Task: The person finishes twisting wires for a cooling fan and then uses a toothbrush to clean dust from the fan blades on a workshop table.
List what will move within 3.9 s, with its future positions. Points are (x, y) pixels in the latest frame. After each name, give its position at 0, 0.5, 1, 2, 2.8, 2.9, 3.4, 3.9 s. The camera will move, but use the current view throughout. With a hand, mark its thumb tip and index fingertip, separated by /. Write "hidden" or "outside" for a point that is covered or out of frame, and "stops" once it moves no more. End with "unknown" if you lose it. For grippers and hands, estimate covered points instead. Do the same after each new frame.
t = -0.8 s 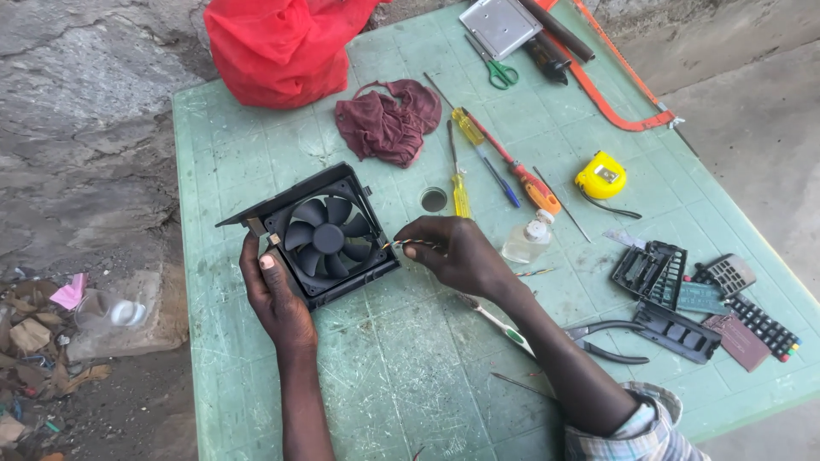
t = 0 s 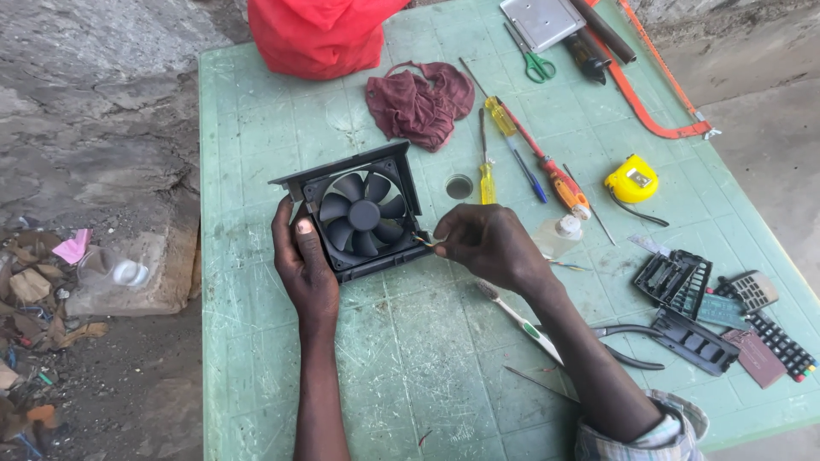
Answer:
black cooling fan in plastic housing: (363, 215) (364, 213) (360, 213) (355, 218) (350, 217) (349, 218) (346, 222) (345, 228)
twisted fan wires: (427, 242) (539, 256) (524, 255) (523, 265) (504, 264) (502, 262) (480, 271) (480, 271)
left hand: (296, 228)/(286, 199) (296, 225)/(287, 195) (295, 227)/(285, 197) (290, 226)/(281, 196) (287, 227)/(278, 197) (287, 228)/(279, 197) (283, 230)/(277, 200) (271, 238)/(277, 202)
right hand: (441, 256)/(433, 243) (436, 245)/(429, 235) (418, 244)/(415, 227) (422, 262)/(408, 255) (410, 242)/(410, 236) (412, 242)/(409, 238) (419, 224)/(418, 204) (344, 311)/(369, 365)

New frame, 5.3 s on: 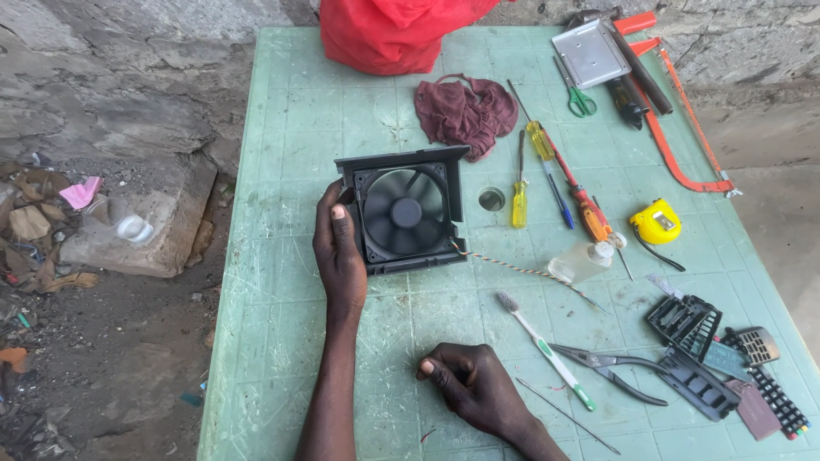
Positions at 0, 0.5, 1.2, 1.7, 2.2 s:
right hand: (422, 361)/(434, 385) (432, 242)/(430, 208) (420, 344)/(409, 370) stops

